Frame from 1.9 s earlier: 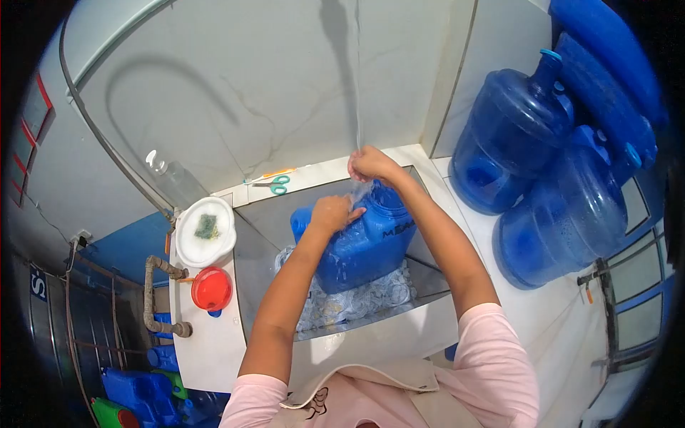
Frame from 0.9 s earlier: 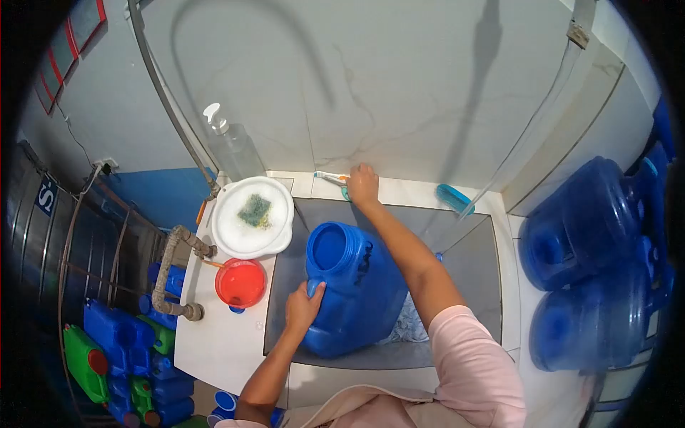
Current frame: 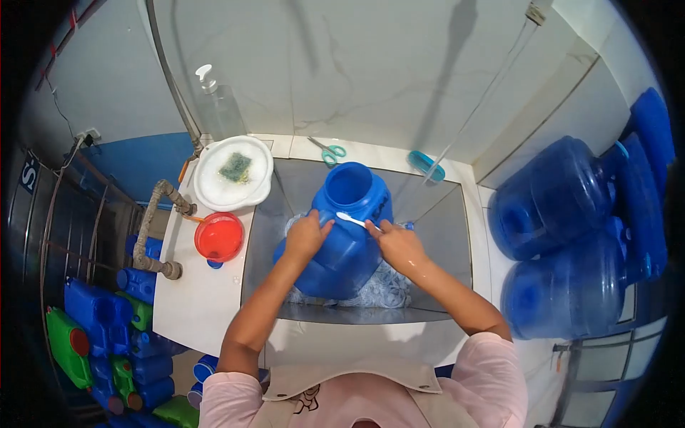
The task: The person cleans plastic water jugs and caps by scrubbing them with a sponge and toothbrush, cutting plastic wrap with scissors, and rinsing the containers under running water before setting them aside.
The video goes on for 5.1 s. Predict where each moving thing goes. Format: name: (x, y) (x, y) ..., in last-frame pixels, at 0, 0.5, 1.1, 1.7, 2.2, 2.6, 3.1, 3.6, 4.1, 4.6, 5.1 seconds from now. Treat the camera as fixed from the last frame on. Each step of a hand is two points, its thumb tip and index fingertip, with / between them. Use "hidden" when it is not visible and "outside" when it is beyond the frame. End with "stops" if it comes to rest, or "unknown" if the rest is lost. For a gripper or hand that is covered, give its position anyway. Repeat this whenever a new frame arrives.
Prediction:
light blue plastic jerrycan: (339, 238) (344, 240) (345, 247) (351, 244) (385, 239) (393, 238) (380, 251) (381, 223) (355, 228) (345, 228) (344, 211)
orange and white toothbrush: (363, 224) (389, 217) (421, 218) (379, 152) (387, 153) (387, 153) (387, 153) hidden hidden hidden hidden
left hand: (332, 222)/(314, 221) (328, 224)/(311, 224) (338, 254)/(323, 240) (330, 235)/(311, 230) (394, 201)/(386, 192) (412, 198)/(394, 202) (300, 237)/(299, 233) (284, 255)/(299, 255) (226, 274)/(251, 266) (212, 277)/(236, 273) (202, 250)/(225, 236)
right hand: (384, 242)/(371, 224) (404, 235)/(395, 216) (432, 227)/(418, 222) (381, 161)/(379, 153) (422, 164)/(417, 169) (422, 179)/(419, 179) (400, 229)/(413, 201) (446, 127)/(459, 115) (431, 136)/(446, 141) (426, 142)/(444, 149) (443, 163)/(440, 163)

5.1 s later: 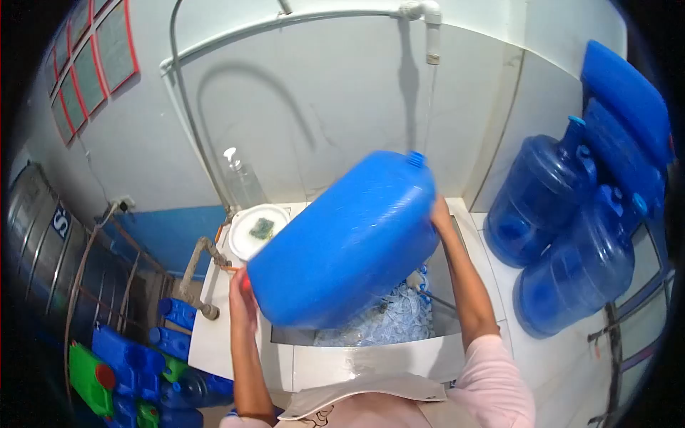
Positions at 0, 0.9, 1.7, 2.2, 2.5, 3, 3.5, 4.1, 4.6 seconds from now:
light blue plastic jerrycan: (345, 244) (405, 234) (403, 237) (402, 237) (400, 239) (401, 239) (380, 230) (412, 235) (381, 287)
orange valve lever: (231, 269) hidden hidden hidden (205, 262) (217, 265) (231, 268) stops
left hand: (243, 268)/(259, 263) (208, 245)/(210, 248) (214, 247)/(206, 245) (217, 249)/(207, 246) (220, 251)/(203, 246) (240, 269)/(222, 254) (277, 259)/(286, 244) (286, 286)/(270, 270) (254, 305)/(237, 288)
right hand: (423, 197)/(422, 199) (407, 272)/(396, 270) (410, 273)/(398, 270) (411, 272)/(399, 268) (412, 272)/(399, 267) (412, 272)/(398, 266) (408, 272)/(394, 264) (456, 273)/(448, 262) (456, 262)/(463, 251)

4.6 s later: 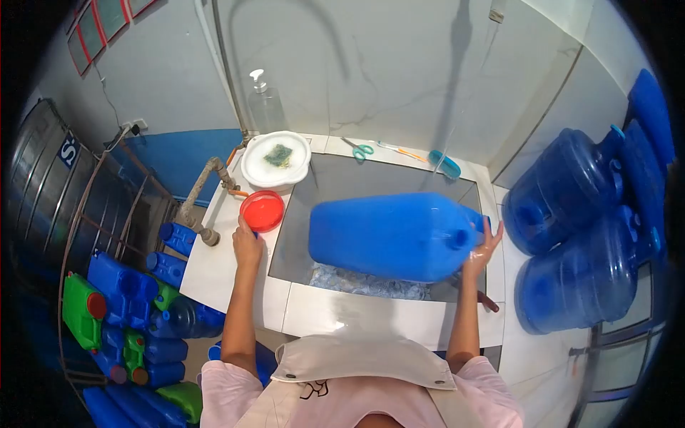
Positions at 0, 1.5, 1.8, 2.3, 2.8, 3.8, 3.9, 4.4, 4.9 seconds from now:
light blue plastic jerrycan: (394, 235) (424, 261) (424, 261) (428, 266) (429, 268) (423, 265) (423, 265) stops
large red screw lid: (262, 211) (262, 211) (262, 211) (262, 211) (262, 211) (262, 211) (262, 211) (402, 194) (419, 196)
small blue screw cap: hidden (436, 171) (387, 212) hidden hidden (385, 263) stops
left hand: (257, 234)/(242, 214) (438, 162)/(442, 161) (391, 215)/(394, 207) (396, 258)/(373, 262) (395, 265)/(380, 254) (350, 244)/(349, 227) (296, 225)/(294, 215) (405, 184)/(406, 183) (430, 171)/(431, 177)
right hand: (475, 228)/(484, 218) (442, 155)/(435, 158) (427, 209)/(424, 208) (407, 260)/(416, 246) (398, 282)/(418, 251) (394, 276)/(413, 248) (405, 270)/(417, 246) (435, 154)/(429, 160) (439, 150)/(432, 155)

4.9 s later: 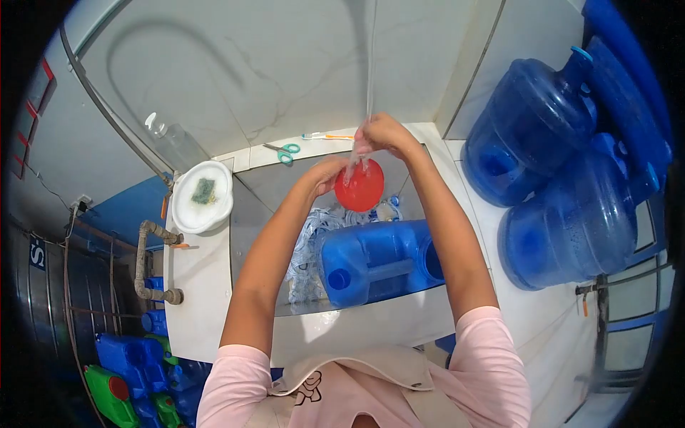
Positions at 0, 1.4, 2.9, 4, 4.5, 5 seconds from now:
light blue plastic jerrycan: (378, 262) (367, 265) (327, 261) (327, 258) (345, 242) (356, 238)
large red screw lid: (360, 185) (359, 160) (357, 178) (391, 181) (386, 213) (403, 206)
small blue screw cap: (339, 279) (303, 275) (255, 270) (258, 274) (283, 249) (288, 247)
left hand: (359, 158)/(363, 164) (363, 278)/(359, 264) (302, 271)/(293, 265) (308, 269)/(298, 262) (341, 238)/(332, 228) (356, 231)/(350, 225)
right hand: (361, 133)/(355, 141) (368, 183)/(355, 178) (368, 202)/(349, 195) (389, 162)/(393, 156) (381, 197)/(381, 170) (407, 203)/(430, 197)

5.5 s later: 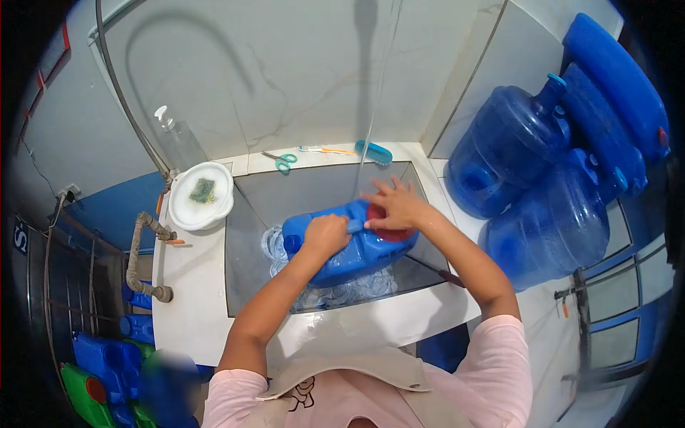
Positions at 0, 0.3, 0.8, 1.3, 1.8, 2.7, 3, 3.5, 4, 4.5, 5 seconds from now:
light blue plastic jerrycan: (348, 246) (336, 246) (333, 229) (350, 229) (311, 259) (104, 274) (65, 334) (91, 334) (119, 309) stops
large red screw lid: (390, 218) (366, 201) (343, 170) (393, 201) (337, 215) hidden hidden (59, 337) (134, 294) (138, 295) (139, 297)
small blue screw cap: (292, 243) (276, 257) (284, 234) (293, 212) (265, 289) hidden hidden (104, 364) hidden hidden hidden
left hand: (348, 234)/(340, 227) (328, 234)/(319, 228) (320, 204)/(307, 197) (354, 212)/(346, 197) (304, 256)/(298, 250) (72, 384)/(78, 389) unknown
right hand: (368, 219)/(369, 186) (369, 172)/(387, 185) (361, 146)/(355, 152) (361, 142)/(356, 150) (365, 232)/(365, 216) (248, 301)/(242, 286) (170, 352)/(162, 348) (139, 331)/(136, 326) (136, 317)/(136, 312) stops

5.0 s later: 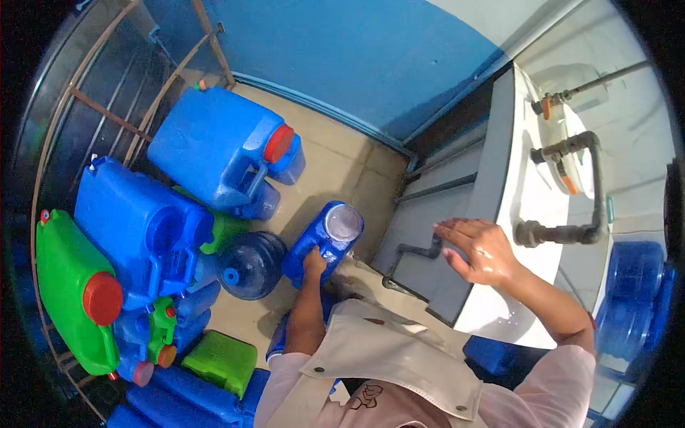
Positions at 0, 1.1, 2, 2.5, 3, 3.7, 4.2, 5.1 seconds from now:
dark blue jerrycan with wrapped lid: (322, 243) hidden (562, 244) (568, 244) (580, 258) (567, 238) (561, 232) (539, 234)
green and yellow sponge: (577, 148) (577, 148) (577, 148) (627, 186) (616, 250) (605, 237) (593, 261) (585, 212)
right hand: (450, 251)/(443, 230) (601, 262)/(599, 255) (614, 170)/(606, 164) (626, 196)/(627, 179) (614, 261)/(613, 256) (599, 245)/(606, 235) (590, 270)/(595, 259) (582, 219)/(585, 211)

